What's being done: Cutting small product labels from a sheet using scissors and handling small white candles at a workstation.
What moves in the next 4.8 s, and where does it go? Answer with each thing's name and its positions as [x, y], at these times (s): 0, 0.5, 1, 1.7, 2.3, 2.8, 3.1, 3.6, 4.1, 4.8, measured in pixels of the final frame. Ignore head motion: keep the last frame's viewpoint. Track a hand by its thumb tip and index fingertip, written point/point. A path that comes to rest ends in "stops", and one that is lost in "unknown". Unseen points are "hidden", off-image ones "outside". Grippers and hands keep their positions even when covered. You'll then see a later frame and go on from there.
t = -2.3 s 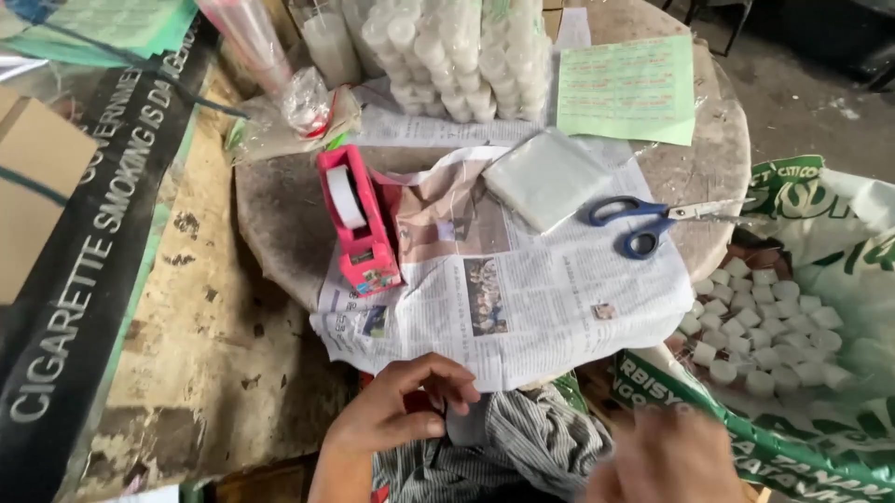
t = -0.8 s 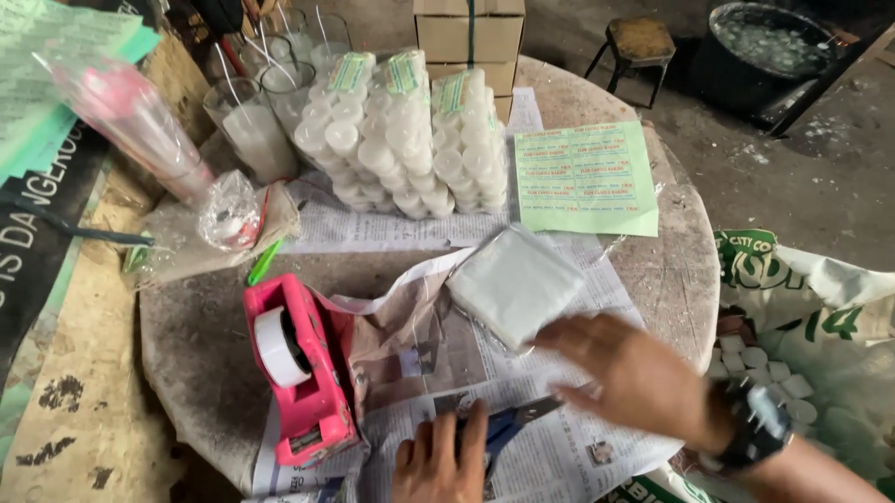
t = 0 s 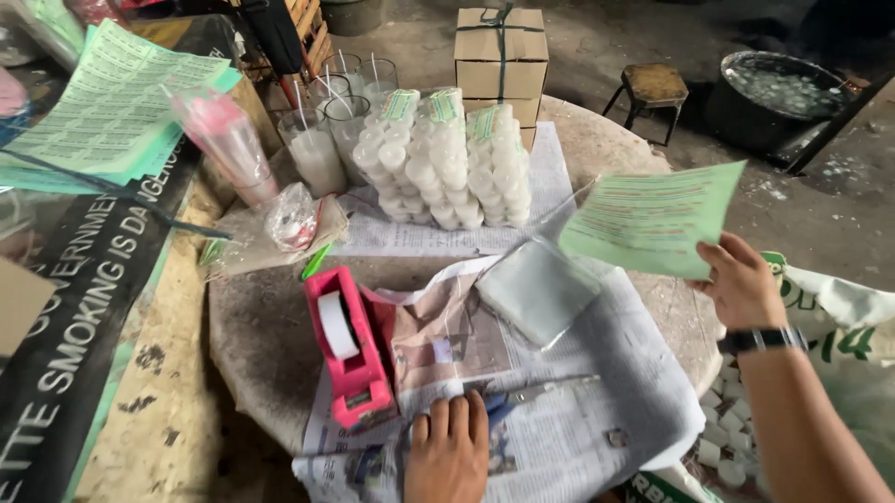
blue-handled scissors: [517, 397] [486, 476] outside outside outside outside outside outside outside outside
green printed label sheet: [652, 219] [644, 422] [598, 468] [571, 469] [572, 465] [573, 466] [573, 467] [574, 468] [573, 472] [572, 476]
left hand: [477, 418]/[470, 393] outside/[465, 457] outside outside outside outside outside outside outside outside
right hand: [702, 249]/[697, 237] [661, 493]/outside outside outside outside outside outside outside outside outside

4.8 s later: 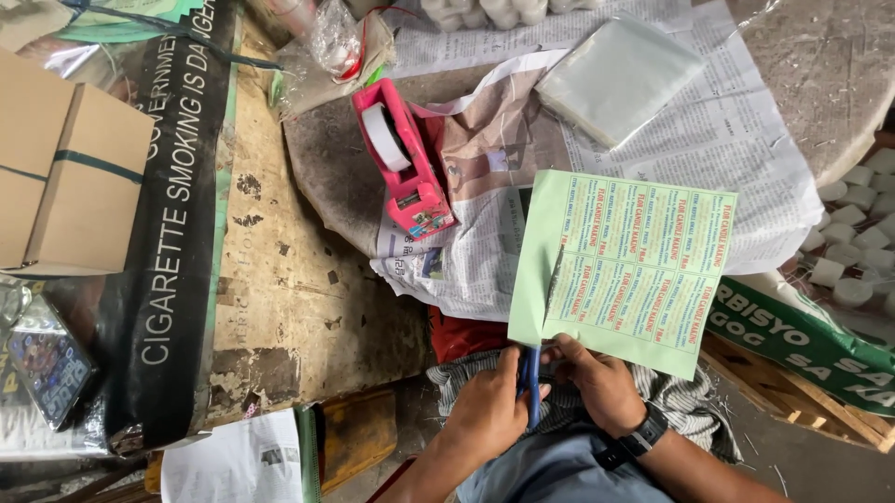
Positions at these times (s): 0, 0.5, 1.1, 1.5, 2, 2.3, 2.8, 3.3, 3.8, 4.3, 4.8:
blue-handled scissors: [536, 347] [541, 343] [545, 335] [544, 335] [539, 338] [536, 337] [540, 327] [540, 343] [542, 344] [542, 342] [548, 332]
green printed label sheet: [625, 270] [629, 270] [631, 270] [631, 273] [612, 291] [613, 298] [617, 285] [629, 283] stops
left hand: [546, 392]/[522, 356] [554, 384]/[528, 351] [561, 375]/[529, 343] [555, 375]/[526, 348] [552, 380]/[523, 355] [546, 379]/[517, 356] [554, 374]/[522, 354] [557, 372]/[521, 354] [559, 369]/[525, 345] [557, 368]/[526, 344] [566, 356]/[536, 335]
right hand: [564, 337]/[547, 357] [562, 340]/[545, 358] [560, 343]/[548, 364] [564, 354]/[544, 365] [635, 247]/[634, 201] [585, 207]/[595, 192] [585, 188]/[590, 185] [599, 187]/[595, 181] [600, 188]/[592, 182] stops

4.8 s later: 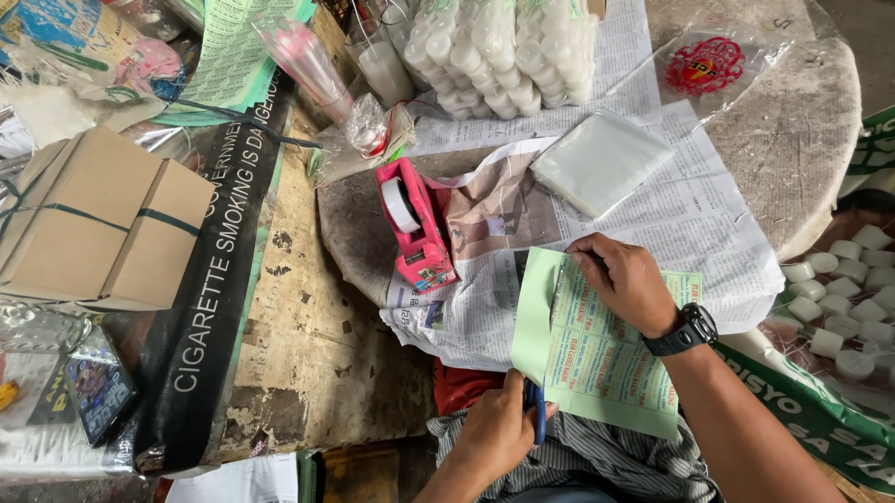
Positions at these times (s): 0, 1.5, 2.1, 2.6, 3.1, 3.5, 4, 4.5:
blue-handled scissors: [538, 384] [539, 378] [525, 382] [437, 401] [500, 404] [511, 421] [518, 420] [538, 408]
green printed label sheet: [607, 344] [605, 343] [611, 349] [621, 309] [649, 322] [655, 310] stops
blank green paper strip: hidden hidden [520, 322] [524, 226] stops
left hand: [554, 408]/[528, 388] [554, 400]/[531, 365] [535, 409]/[521, 387] [467, 410]/[497, 424] [473, 429]/[486, 418] [505, 481]/[492, 439] [507, 474]/[497, 428] [534, 464]/[518, 415]
right hand: [576, 258]/[574, 251] [571, 261]/[573, 261] [570, 260]/[568, 262] [683, 217]/[679, 214] [627, 317]/[627, 279] [601, 326]/[610, 281] stops

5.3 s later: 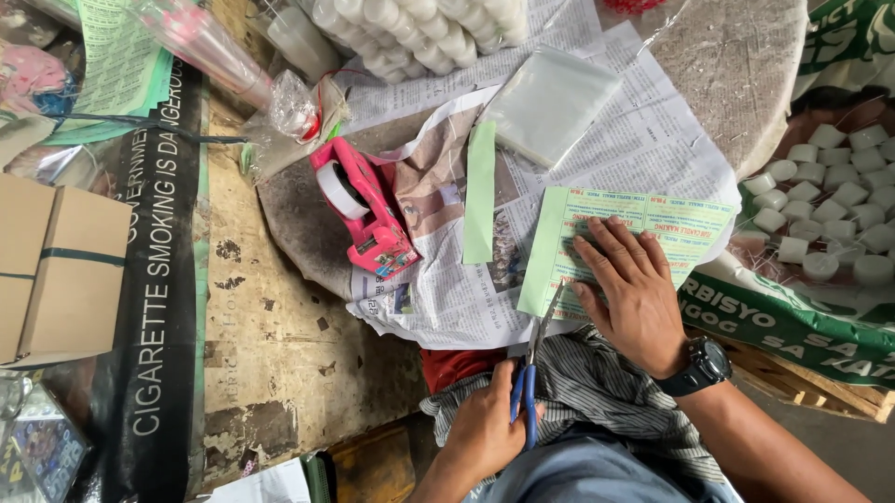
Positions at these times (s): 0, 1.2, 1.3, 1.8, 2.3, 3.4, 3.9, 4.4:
blue-handled scissors: [533, 354] [529, 355] [528, 355] [523, 359] [518, 362] [515, 374] [514, 359] [527, 332]
left hand: [542, 407]/[516, 373] [538, 408]/[518, 381] [538, 409]/[518, 382] [528, 414]/[513, 387] [525, 419]/[506, 385] [527, 434]/[499, 396] [528, 415]/[496, 377] [544, 390]/[508, 350]
right hand: [575, 285]/[575, 238] [574, 287]/[575, 239] [574, 287]/[575, 239] [587, 231]/[590, 191] [574, 209]/[583, 181] [577, 189]/[574, 186] [582, 187]/[582, 183] [584, 189]/[586, 185]

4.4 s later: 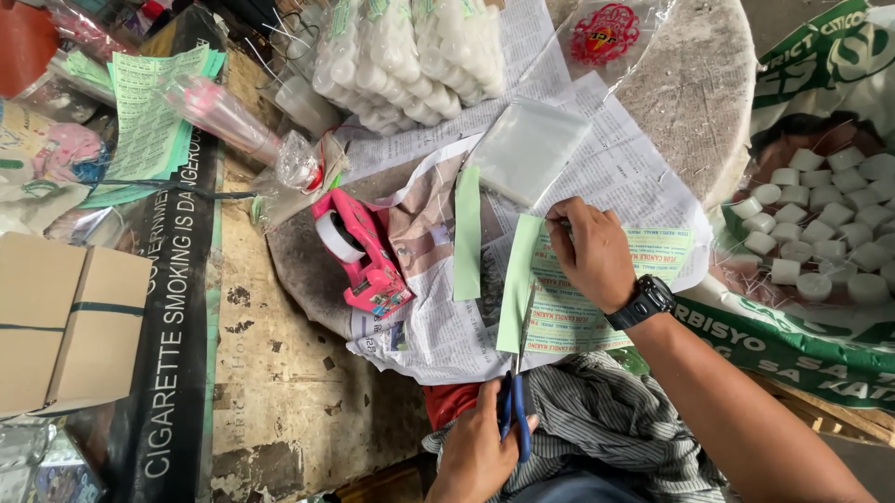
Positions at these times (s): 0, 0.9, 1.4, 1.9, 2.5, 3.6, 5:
blue-handled scissors: [517, 363] [521, 364] [523, 357] [522, 368] [515, 380] [488, 415] [477, 398]
green printed label sheet: [593, 286] [599, 285] [600, 286] [595, 297] [551, 325] [503, 410] [558, 265]
blank green paper strip: hidden hidden hidden hidden [540, 291] [530, 299] [548, 467]
left hand: [535, 420]/[501, 382] [533, 419]/[511, 385] [540, 408]/[510, 381] [535, 422]/[510, 395] [532, 438]/[504, 401] [501, 466]/[466, 397] [485, 459]/[463, 421]
right hand: [558, 226]/[558, 223] [557, 221]/[561, 219] [558, 223]/[560, 219] [553, 229]/[550, 229] [531, 252]/[533, 248] [480, 317]/[476, 305] [611, 198]/[603, 164]

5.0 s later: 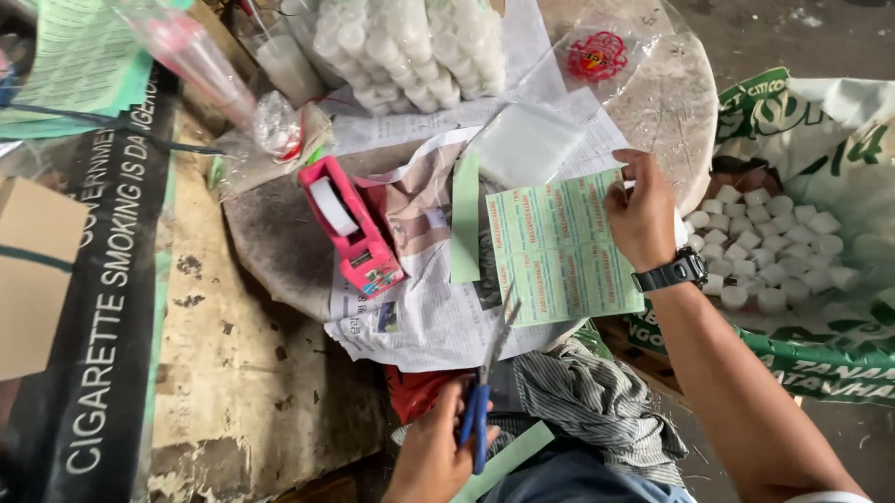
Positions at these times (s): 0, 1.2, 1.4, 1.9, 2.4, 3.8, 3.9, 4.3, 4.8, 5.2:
blue-handled scissors: [485, 373] [527, 422] [523, 418] [527, 385] [531, 373] stops
green printed label sheet: [565, 249] [567, 266] [566, 266] [563, 281] [565, 277] [563, 278] [564, 279] [560, 287] stops
left hand: [494, 433]/[470, 396] [528, 484]/[511, 446] [531, 480]/[510, 452] [546, 443]/[517, 420] [555, 430]/[525, 412] [550, 432]/[522, 412] [552, 433]/[523, 411] [554, 430]/[525, 411] [554, 427]/[528, 410] [556, 423]/[535, 412]
right hand: [621, 189]/[620, 156] [586, 329]/[583, 343] [581, 328]/[578, 349] [559, 342]/[553, 359] [556, 337]/[555, 354] [552, 339]/[547, 355] [551, 339]/[545, 356] [548, 345]/[539, 371] [547, 351]/[542, 374] [547, 355]/[543, 374]

